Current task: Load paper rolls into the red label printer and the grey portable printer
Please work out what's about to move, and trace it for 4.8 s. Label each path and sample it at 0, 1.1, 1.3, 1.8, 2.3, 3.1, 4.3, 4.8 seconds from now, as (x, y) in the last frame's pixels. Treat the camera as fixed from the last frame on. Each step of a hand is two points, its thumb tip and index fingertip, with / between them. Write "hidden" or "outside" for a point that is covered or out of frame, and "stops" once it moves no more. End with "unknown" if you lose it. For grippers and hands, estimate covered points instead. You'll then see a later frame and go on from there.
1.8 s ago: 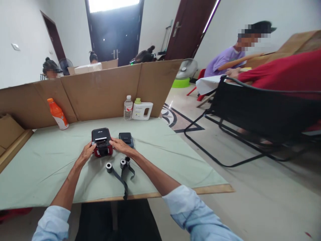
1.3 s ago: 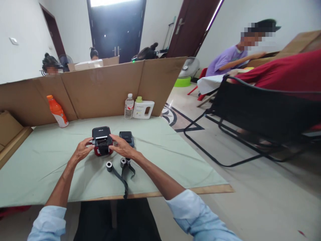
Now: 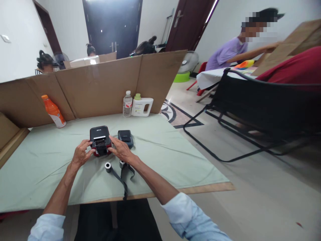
paper roll with dark tail: hidden (100, 143) (100, 143) (100, 140) (98, 128) (138, 155) (123, 158) (123, 158)
left hand: (94, 149)/(94, 144) (93, 148)/(93, 143) (93, 148)/(93, 143) (94, 148)/(98, 140) (98, 137)/(98, 134) (134, 157)/(137, 161) (113, 163)/(116, 157) (106, 167)/(110, 164)
right hand: (109, 148)/(106, 135) (109, 149)/(106, 135) (109, 149)/(106, 135) (107, 147)/(102, 139) (100, 126)/(96, 127) (171, 186)/(161, 179) (122, 161)/(120, 159) (122, 161)/(120, 156)

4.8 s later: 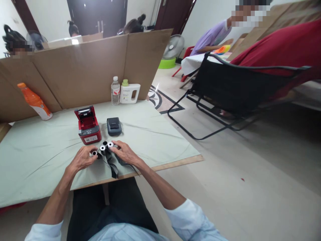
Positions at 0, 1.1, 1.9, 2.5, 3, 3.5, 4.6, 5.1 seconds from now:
paper roll with dark tail: (94, 154) (85, 132) (87, 128) (87, 130) (87, 131) (87, 133) hidden hidden
left hand: (95, 156)/(99, 152) (80, 134)/(85, 129) (83, 128)/(87, 124) (82, 128)/(87, 125) (81, 125)/(85, 124) (78, 119)/(76, 110) (85, 139)/(84, 128) (86, 140)/(83, 128)
right hand: (110, 148)/(109, 144) (89, 146)/(88, 139) (88, 134)/(88, 132) (88, 134)/(87, 132) (89, 139)/(88, 137) (92, 139)/(90, 135) (90, 139)/(91, 139) (95, 136)/(94, 125)

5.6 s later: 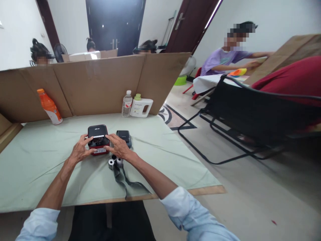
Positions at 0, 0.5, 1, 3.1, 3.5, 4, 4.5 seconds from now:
red label printer: (98, 140) (98, 140) (98, 140) (66, 147) stops
right hand: (104, 147)/(104, 137) (106, 148)/(105, 134) (105, 148)/(104, 134) (73, 155)/(71, 145) (94, 140)/(93, 130) (129, 137)/(128, 137) (124, 137)/(124, 141)

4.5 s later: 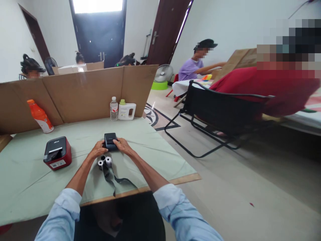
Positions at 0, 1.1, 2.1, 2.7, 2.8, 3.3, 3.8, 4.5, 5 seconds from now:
grey portable printer: (110, 141) (94, 147) stops
left hand: (108, 150)/(110, 144) (90, 160)/(92, 155) (92, 150)/(89, 143) (88, 145)/(88, 146) stops
right hand: (112, 140)/(114, 144) (103, 149)/(101, 150) (99, 154)/(99, 147) stops

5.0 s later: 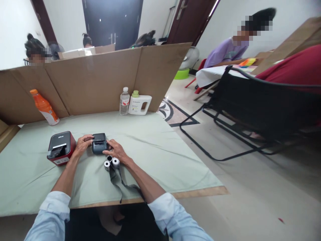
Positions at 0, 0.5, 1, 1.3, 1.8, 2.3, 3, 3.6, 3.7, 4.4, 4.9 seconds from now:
left hand: (94, 140)/(94, 138) (95, 144)/(96, 134) (95, 134)/(95, 130) (95, 126)/(96, 130) (94, 136)/(93, 127) (96, 138)/(99, 138) (95, 137)/(99, 136) (95, 137)/(98, 136) (94, 138)/(97, 134) (98, 137)/(99, 135) (97, 137)/(99, 136)
right hand: (103, 152)/(103, 142) (103, 152)/(104, 142) (103, 152)/(104, 143) (103, 152)/(103, 142) (103, 148)/(103, 138) (99, 140)/(98, 138) (99, 144)/(97, 136) (102, 141)/(100, 137) (101, 139)/(99, 135) (102, 136)/(100, 133) (100, 137)/(99, 132)

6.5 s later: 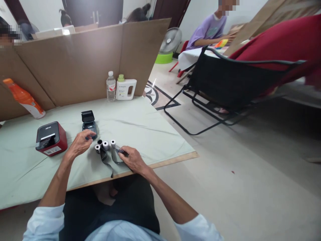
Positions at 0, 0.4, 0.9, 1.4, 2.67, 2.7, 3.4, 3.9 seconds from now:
paper roll with dark tail: (98, 148) (98, 148) (91, 149) hidden (90, 151) stops
thin black-cored paper roll: (100, 143) (100, 143) (100, 143) (101, 143) (85, 131) (85, 130) (88, 126) (89, 128)
left hand: (91, 140)/(97, 136) (98, 152)/(98, 148) (88, 154)/(93, 148) (98, 146)/(104, 142) (81, 133)/(86, 129) (81, 132)/(86, 128) (83, 128)/(87, 124) (83, 129)/(87, 125)
right hand: (120, 154)/(120, 155) (123, 156)/(119, 156) (124, 157)/(118, 153) (122, 152)/(119, 146) (90, 137)/(89, 135) (90, 136)/(89, 134) (90, 131)/(90, 130) (90, 131)/(89, 130)

